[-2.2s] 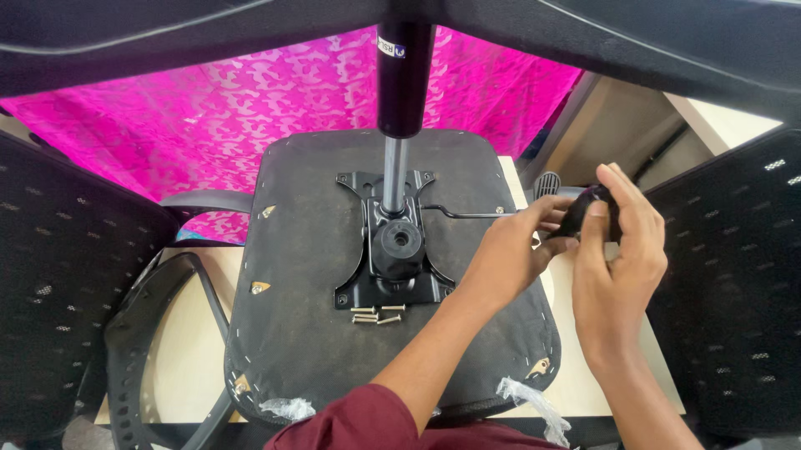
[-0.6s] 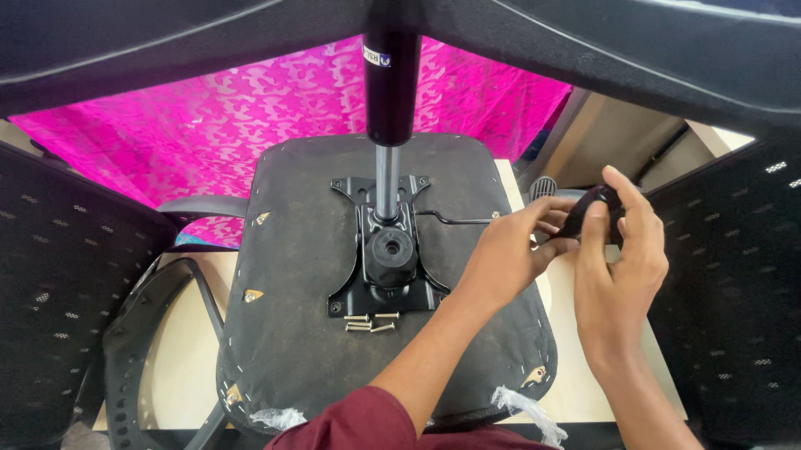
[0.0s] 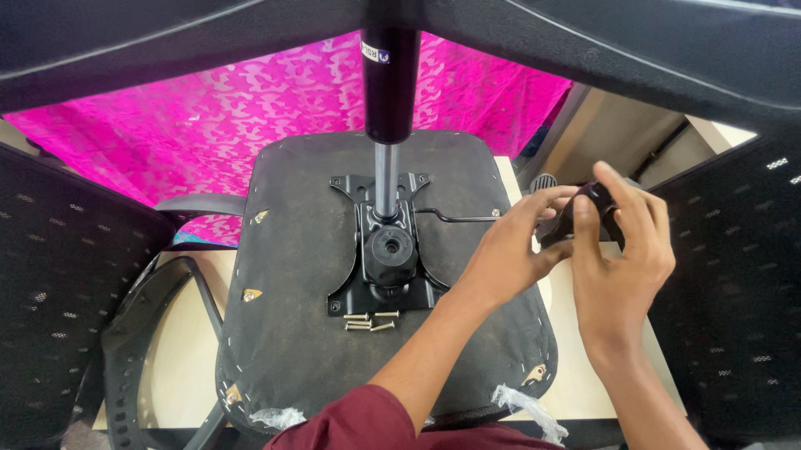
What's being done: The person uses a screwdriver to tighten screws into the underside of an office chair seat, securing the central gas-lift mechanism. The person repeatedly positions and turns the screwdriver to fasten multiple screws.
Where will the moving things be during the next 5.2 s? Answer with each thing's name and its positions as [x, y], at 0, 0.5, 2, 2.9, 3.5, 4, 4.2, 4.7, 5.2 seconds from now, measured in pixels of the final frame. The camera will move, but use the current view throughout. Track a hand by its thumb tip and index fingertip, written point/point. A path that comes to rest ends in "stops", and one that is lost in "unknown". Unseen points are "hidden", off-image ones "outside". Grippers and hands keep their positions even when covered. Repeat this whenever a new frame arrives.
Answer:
black-handled screwdriver: [564, 222] [575, 222] [574, 226] [596, 198] [539, 176] [533, 172] [532, 171] [529, 165] [527, 165]
silver screw: hidden hidden hidden [509, 288] [420, 339] [417, 330] stops
left hand: [576, 247]/[572, 189] [580, 246]/[586, 195] [576, 261]/[559, 202] [515, 303]/[506, 291] [418, 352]/[420, 337] [409, 337]/[415, 330] [409, 335]/[413, 328] stops
right hand: [584, 196]/[598, 159] [600, 208]/[623, 165] [597, 202]/[610, 172] [643, 175]/[679, 156] [558, 141]/[577, 125] [548, 140]/[563, 125] [547, 140]/[564, 123] [547, 127]/[553, 109] [557, 126]/[567, 93]

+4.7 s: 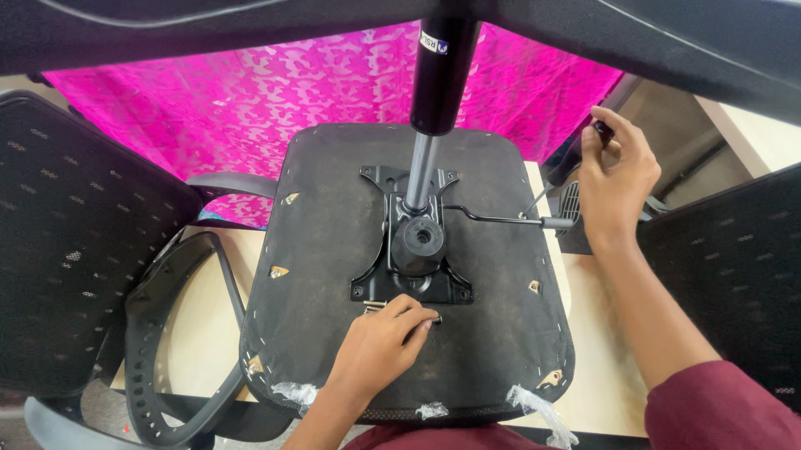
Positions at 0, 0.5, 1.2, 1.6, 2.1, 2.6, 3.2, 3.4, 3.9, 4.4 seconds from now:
right hand: [588, 128]/[595, 110] [600, 128]/[612, 94] [590, 124]/[600, 107] [585, 120]/[597, 103] [589, 122]/[603, 92] [597, 115]/[602, 88] [584, 123]/[591, 106] [584, 115]/[595, 96] [584, 126]/[593, 110] [595, 120]/[604, 91]

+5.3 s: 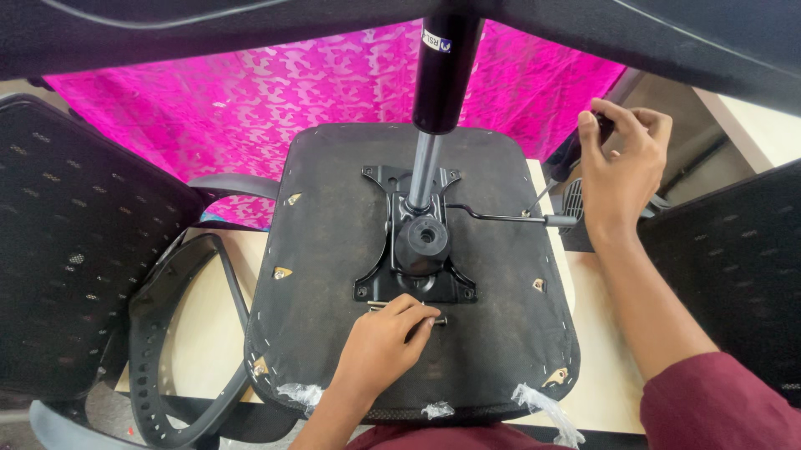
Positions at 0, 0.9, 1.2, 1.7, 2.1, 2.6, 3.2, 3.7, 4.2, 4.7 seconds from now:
right hand: [587, 121]/[596, 108] [590, 114]/[597, 98] [593, 120]/[604, 100] [581, 124]/[591, 100] [587, 118]/[589, 103] [596, 123]/[603, 98] [586, 126]/[598, 112] [596, 117]/[601, 94] [604, 121]/[615, 91] [592, 120]/[606, 103]

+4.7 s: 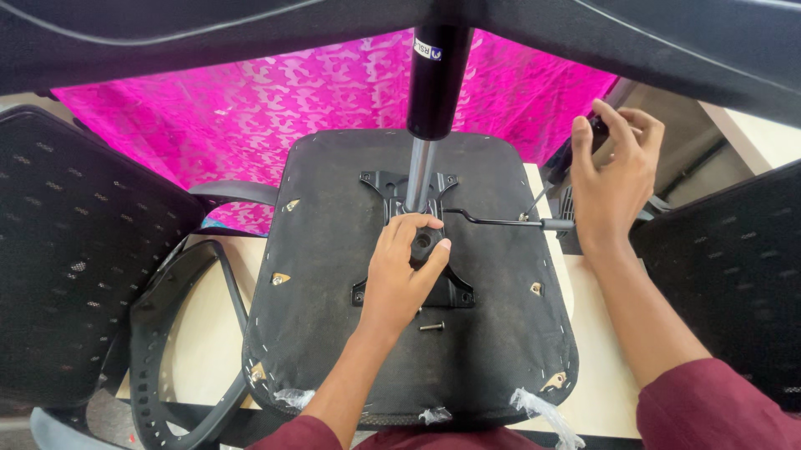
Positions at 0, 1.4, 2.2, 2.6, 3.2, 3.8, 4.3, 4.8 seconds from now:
right hand: [583, 124]/[597, 107] [596, 131]/[610, 94] [590, 117]/[593, 93] [593, 119]/[597, 97] [575, 124]/[584, 107] [599, 123]/[604, 95] [578, 119]/[591, 103] [584, 124]/[589, 112]

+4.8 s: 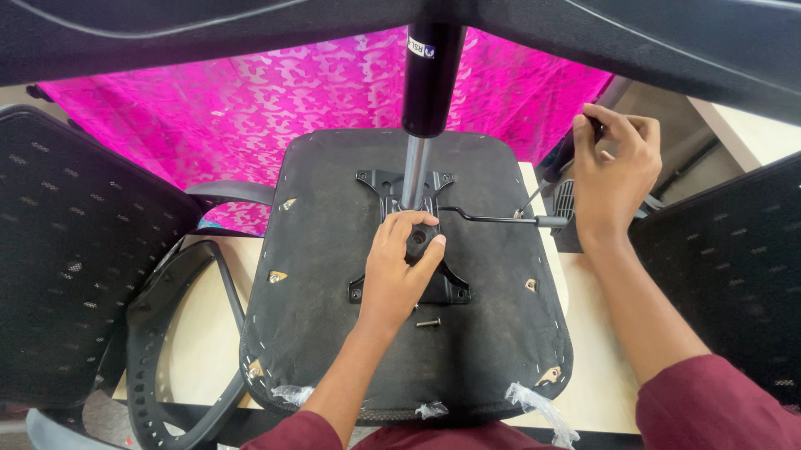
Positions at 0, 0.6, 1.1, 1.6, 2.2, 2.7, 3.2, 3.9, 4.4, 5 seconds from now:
right hand: [581, 121]/[586, 109] [600, 117]/[606, 84] [575, 124]/[586, 118] [583, 117]/[592, 96] [577, 120]/[591, 100] [574, 119]/[587, 108] [575, 115]/[587, 105] [584, 120]/[588, 109] [590, 120]/[600, 97] [593, 113]/[595, 89]

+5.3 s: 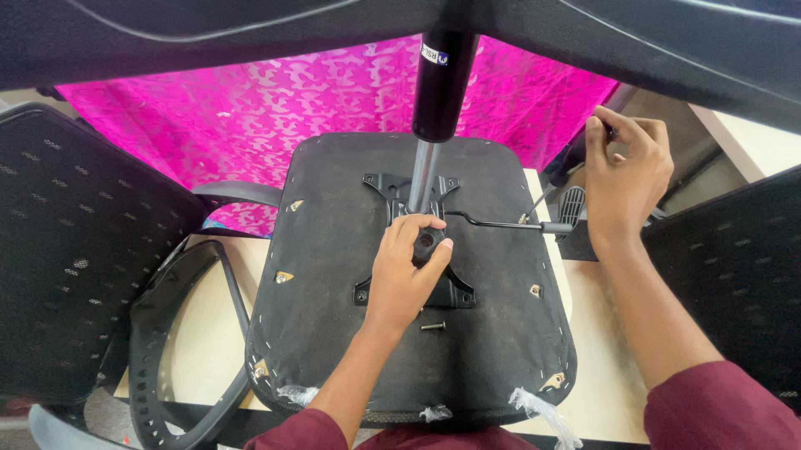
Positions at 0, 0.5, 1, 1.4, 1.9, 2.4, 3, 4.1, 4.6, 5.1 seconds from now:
right hand: [594, 123]/[598, 112] [596, 122]/[601, 107] [606, 127]/[606, 99] [600, 119]/[602, 98] [603, 122]/[607, 93] [604, 123]/[603, 100] [591, 119]/[599, 109] [603, 121]/[606, 100] [602, 122]/[606, 95] [601, 117]/[599, 94]

